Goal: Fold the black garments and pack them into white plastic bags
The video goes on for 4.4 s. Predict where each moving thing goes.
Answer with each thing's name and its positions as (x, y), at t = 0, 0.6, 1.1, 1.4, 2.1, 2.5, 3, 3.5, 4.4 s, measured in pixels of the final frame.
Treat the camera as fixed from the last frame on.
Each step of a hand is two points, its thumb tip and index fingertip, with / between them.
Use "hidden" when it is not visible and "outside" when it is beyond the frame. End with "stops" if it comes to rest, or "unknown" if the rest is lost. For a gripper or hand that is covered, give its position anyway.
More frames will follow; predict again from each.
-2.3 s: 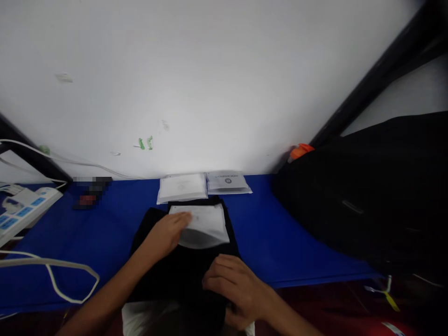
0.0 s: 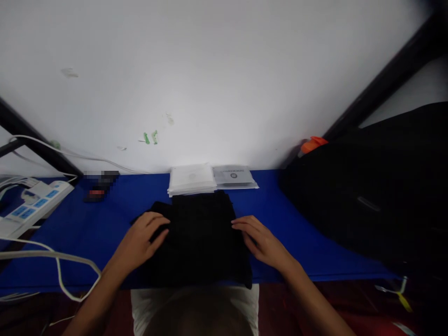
white translucent plastic bag with logo: (234, 176) (234, 176) (234, 176) (234, 176) (234, 176) (232, 176) (220, 177) (195, 220) (202, 223)
black garment: (201, 231) (200, 221) (197, 236) (194, 239) stops
left hand: (161, 227)/(166, 219) (175, 196)/(176, 193) (181, 226)/(181, 210) (170, 217)/(173, 217) (168, 234)/(157, 214) (183, 254)/(168, 221) (186, 238)/(165, 208) (186, 231)/(188, 231) (191, 239)/(192, 241)
right hand: (246, 235)/(230, 228) (233, 194)/(226, 191) (214, 213)/(214, 198) (216, 221)/(220, 218) (239, 204)/(235, 199) (237, 185)/(230, 174) (230, 189)/(222, 176) (229, 231)/(222, 233) (239, 242)/(221, 237)

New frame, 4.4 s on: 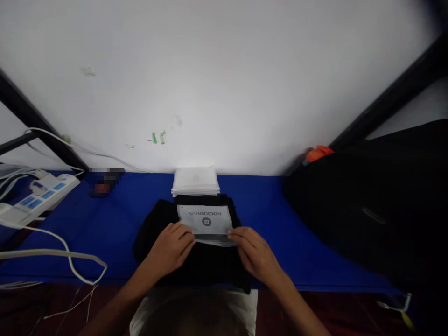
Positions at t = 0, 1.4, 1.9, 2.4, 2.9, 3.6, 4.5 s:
white translucent plastic bag with logo: (205, 224) (205, 222) (202, 173) (193, 180) stops
black garment: hidden (200, 241) (210, 242) (210, 233) (198, 229) (202, 230) (199, 233)
left hand: (193, 240)/(193, 242) (186, 234)/(204, 228) (184, 180)/(189, 171) (203, 246)/(208, 214) (160, 225)/(162, 215) (178, 239)/(185, 223) (179, 221)/(178, 214)
right hand: (240, 246)/(223, 240) (208, 261)/(196, 250) (230, 257)/(212, 249) (230, 243)/(213, 235) (251, 238)/(232, 229) (239, 246)/(225, 228) (221, 215)/(221, 210)

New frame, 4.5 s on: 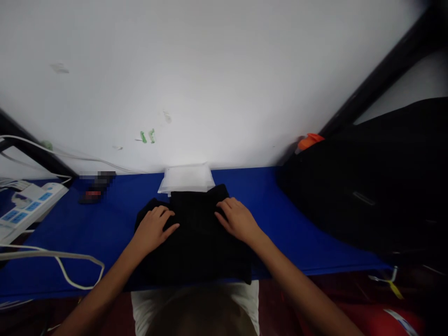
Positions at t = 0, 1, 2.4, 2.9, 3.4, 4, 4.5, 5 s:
black garment: (197, 231) (190, 240) (198, 237) (201, 232) stops
left hand: (176, 221)/(175, 214) (181, 255)/(163, 221) (202, 224)/(195, 203) (196, 217)/(189, 199) stops
right hand: (218, 212)/(218, 206) (207, 251)/(207, 229) (209, 219)/(209, 202) (209, 214)/(215, 196) (209, 213)/(214, 196) unknown

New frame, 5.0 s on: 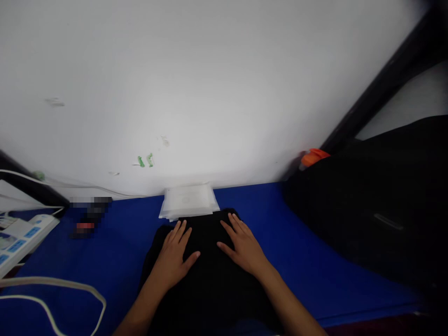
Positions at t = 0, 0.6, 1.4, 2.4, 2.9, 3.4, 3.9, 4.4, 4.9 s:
black garment: (206, 267) (206, 267) (206, 267) (206, 267) (207, 279) (208, 248) (209, 264) (205, 267) (196, 266)
left hand: (197, 251)/(192, 228) (200, 257)/(192, 231) (198, 253)/(191, 227) (173, 335)/(176, 297) (159, 275)/(165, 270) (182, 226)/(183, 224) (168, 255)/(167, 246) (156, 290)/(155, 297) (138, 266)/(127, 259)

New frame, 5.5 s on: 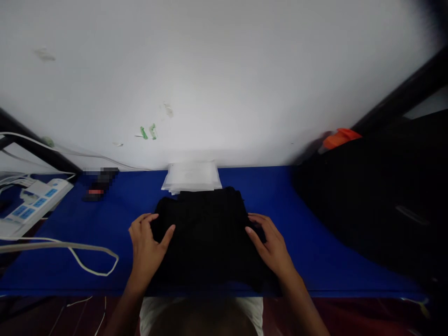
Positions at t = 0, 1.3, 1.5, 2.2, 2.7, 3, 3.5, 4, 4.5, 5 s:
white translucent plastic bag with logo: (192, 175) (194, 175) (191, 175) (207, 204) (212, 214) (212, 211) (214, 214) (201, 216) (234, 179) (240, 177)
black garment: (203, 233) (209, 236) (210, 234) (213, 222) (209, 221) (206, 221) (219, 209) hidden hidden hidden
left hand: (171, 226)/(158, 216) (187, 188)/(189, 186) (181, 183)/(187, 184) (191, 239)/(226, 217) (203, 248)/(224, 230) (186, 230)/(195, 229) (187, 227)/(189, 235) (179, 231)/(180, 236) (180, 264)/(185, 242) (172, 277)/(184, 258)
right hand: (248, 229)/(247, 218) (245, 268)/(224, 258) (246, 267)/(214, 241) (220, 233)/(209, 221) unknown

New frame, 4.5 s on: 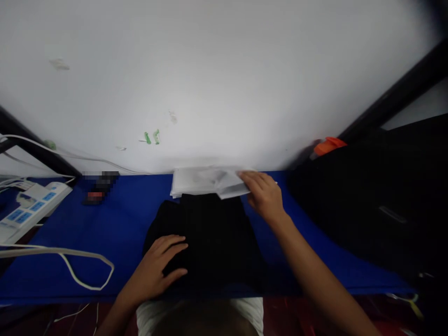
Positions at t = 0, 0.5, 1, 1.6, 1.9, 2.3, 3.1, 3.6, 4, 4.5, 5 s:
black garment: (209, 244) (209, 244) (205, 241) (206, 228) (205, 226) (212, 225) (202, 236) (200, 236) (202, 236) (203, 236) (209, 234)
left hand: (183, 267)/(188, 245) (175, 281)/(187, 261) (162, 260)/(169, 264) (184, 203)/(182, 197) (184, 204)/(184, 202) (184, 226)/(190, 225) (153, 230)/(158, 232) (151, 222)/(153, 222) (158, 243)/(155, 249) (159, 238)/(155, 238) (192, 233)/(190, 216)
right hand: (247, 188)/(233, 175) (248, 199)/(233, 187) (249, 276)/(240, 259) (232, 195)/(233, 192) (230, 195)/(226, 189) (248, 215)/(242, 213) (238, 228)/(237, 222) (238, 229)/(236, 224) (238, 229)/(237, 224) (243, 226)/(242, 221) (248, 223)/(246, 220)

